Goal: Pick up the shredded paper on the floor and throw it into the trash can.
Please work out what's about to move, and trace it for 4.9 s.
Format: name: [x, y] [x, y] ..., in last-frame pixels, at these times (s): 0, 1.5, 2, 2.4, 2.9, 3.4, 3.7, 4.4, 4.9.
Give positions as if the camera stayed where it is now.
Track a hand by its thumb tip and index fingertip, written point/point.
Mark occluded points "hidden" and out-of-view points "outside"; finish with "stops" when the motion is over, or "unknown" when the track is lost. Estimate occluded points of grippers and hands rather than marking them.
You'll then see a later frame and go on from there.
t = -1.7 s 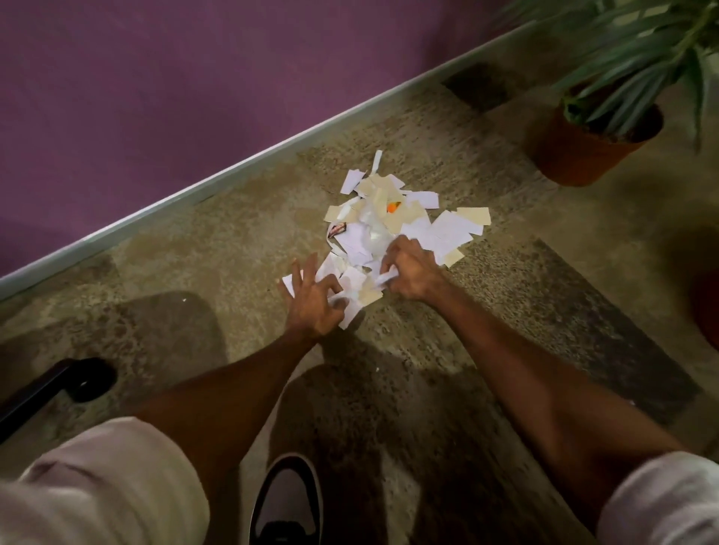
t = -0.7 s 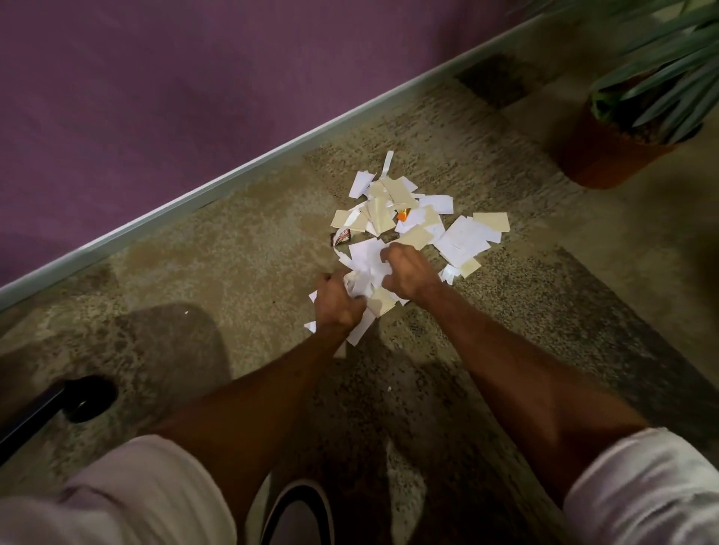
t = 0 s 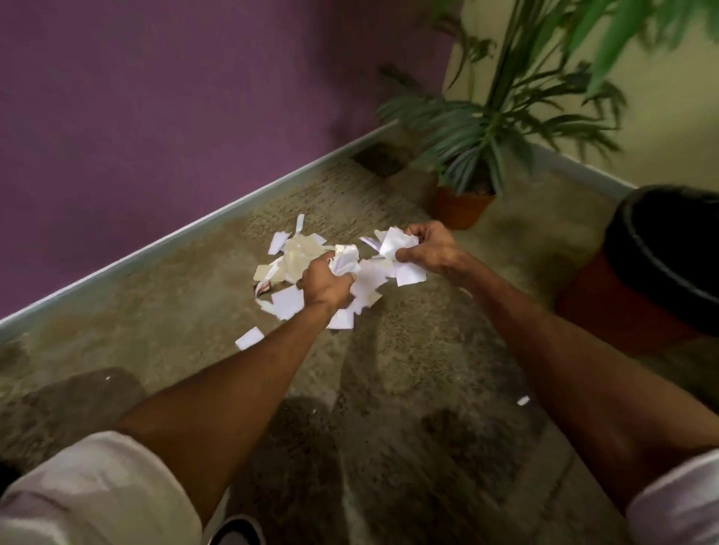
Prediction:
bunch of paper scraps: [376, 253] [701, 288] stops
bunch of paper scraps: [366, 276] [366, 276] [366, 276] [366, 276] [366, 276] [366, 276] [354, 282] [349, 296] [339, 300]
left hand: [356, 274]/[343, 260] outside [595, 290]/[608, 257] [507, 352]/[512, 314] [401, 330]/[399, 298] [357, 324]/[341, 269] [356, 319]/[334, 261] [345, 314]/[329, 283] [337, 318]/[319, 289]
right hand: [399, 261]/[404, 250] outside [579, 332]/[592, 342] [531, 412]/[519, 392] [442, 341]/[441, 334] [357, 283]/[362, 281] [352, 276]/[369, 248] [359, 315]/[356, 269] [347, 321]/[345, 284]

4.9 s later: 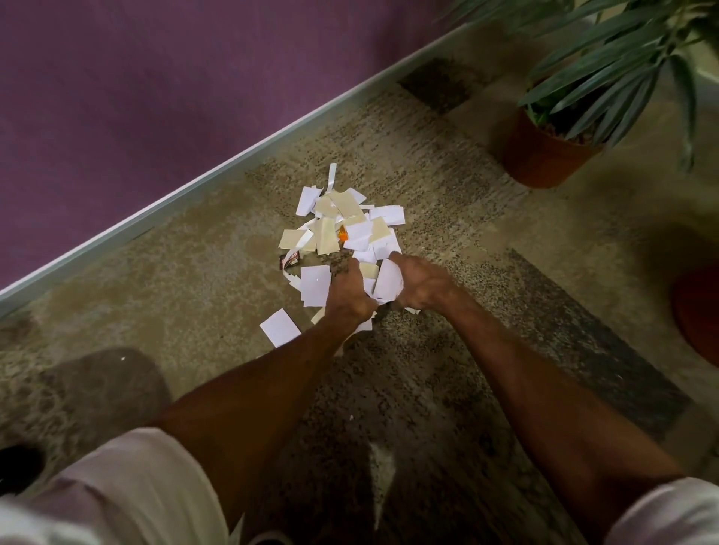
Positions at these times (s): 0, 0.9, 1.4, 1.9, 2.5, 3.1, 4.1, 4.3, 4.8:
bunch of paper scraps: [380, 281] [618, 231] outside outside stops
bunch of paper scraps: [337, 218] [337, 218] [337, 218] [337, 218] [337, 218] [337, 218] [340, 241] [348, 252] [353, 265]
left hand: [377, 305]/[355, 267] [635, 257]/[611, 228] outside outside outside [353, 256]/[362, 233] [342, 258]/[331, 219] [339, 265]/[335, 234] [327, 275]/[343, 246]
right hand: [390, 311]/[389, 262] [654, 276]/[662, 217] outside outside outside [395, 274]/[391, 246] [345, 240]/[334, 214] [348, 270]/[341, 233] [366, 279]/[348, 240]

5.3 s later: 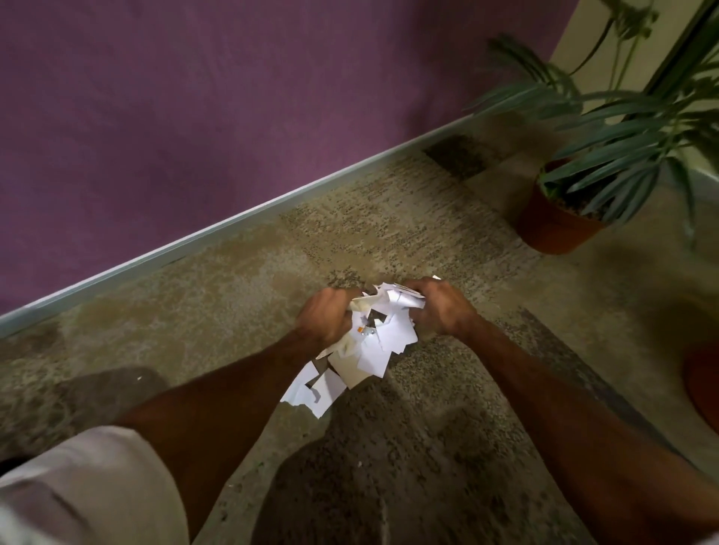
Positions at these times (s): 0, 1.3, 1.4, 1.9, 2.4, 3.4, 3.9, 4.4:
bunch of paper scraps: [390, 299] outside outside outside stops
left hand: [344, 310]/[351, 301] outside outside outside outside [339, 335]/[336, 305] [343, 402]/[326, 338] [334, 420]/[317, 341]
right hand: [413, 317]/[399, 293] outside outside outside outside [363, 321]/[366, 300] [350, 361]/[347, 330] [393, 351]/[397, 330]

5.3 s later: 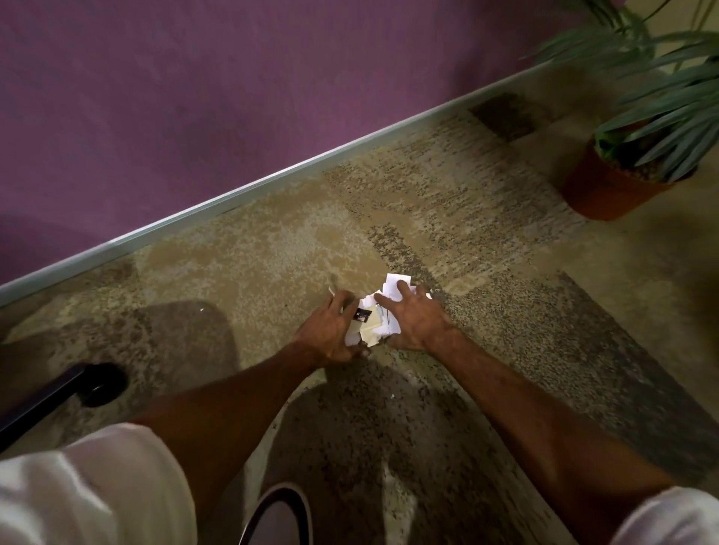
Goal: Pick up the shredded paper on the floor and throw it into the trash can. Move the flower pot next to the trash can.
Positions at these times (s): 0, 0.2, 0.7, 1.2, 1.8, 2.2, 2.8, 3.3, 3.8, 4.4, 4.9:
bunch of paper scraps: [379, 314] [377, 315] [379, 307] [383, 300] [450, 288] outside outside outside stops
white paper piece: hidden hidden hidden hidden hidden hidden hidden hidden [356, 358] [338, 349] [403, 308]
left hand: [368, 351]/[359, 299] [364, 355]/[358, 305] [372, 348]/[357, 307] [343, 335]/[359, 299] [423, 287]/[439, 272] [671, 253]/[704, 227] outside outside [585, 311]/[616, 272] [350, 367]/[328, 326] [385, 326]/[391, 284]
right hand: [386, 341]/[380, 295] [383, 341]/[381, 296] [392, 331]/[375, 298] [388, 310]/[373, 292] [465, 287]/[457, 272] outside outside outside [610, 281]/[612, 280] [467, 313]/[457, 292] [429, 300]/[420, 283]

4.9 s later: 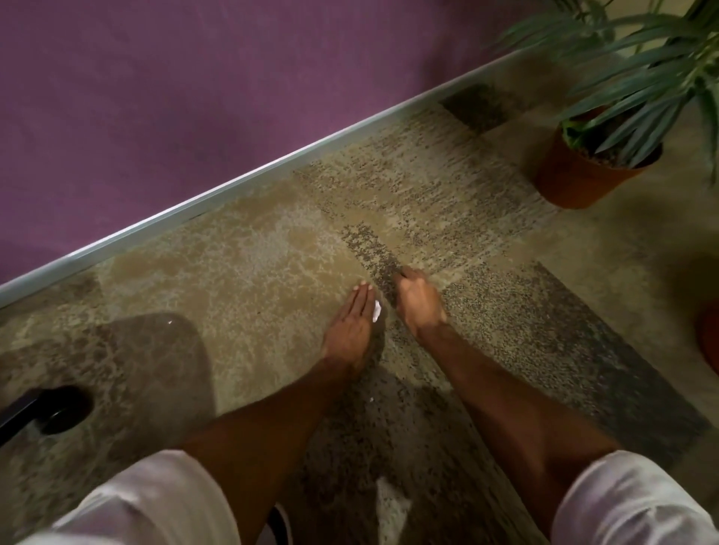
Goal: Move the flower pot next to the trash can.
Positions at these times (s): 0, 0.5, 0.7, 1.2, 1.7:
white paper piece: [375, 310] [387, 295] [393, 294] [506, 272] outside
left hand: [362, 328]/[366, 284] [380, 318]/[378, 273] [376, 314]/[382, 271] [459, 283]/[485, 232] outside
right hand: [406, 299]/[396, 281] [406, 295]/[406, 268] [419, 289]/[417, 286] [564, 257]/[576, 250] outside

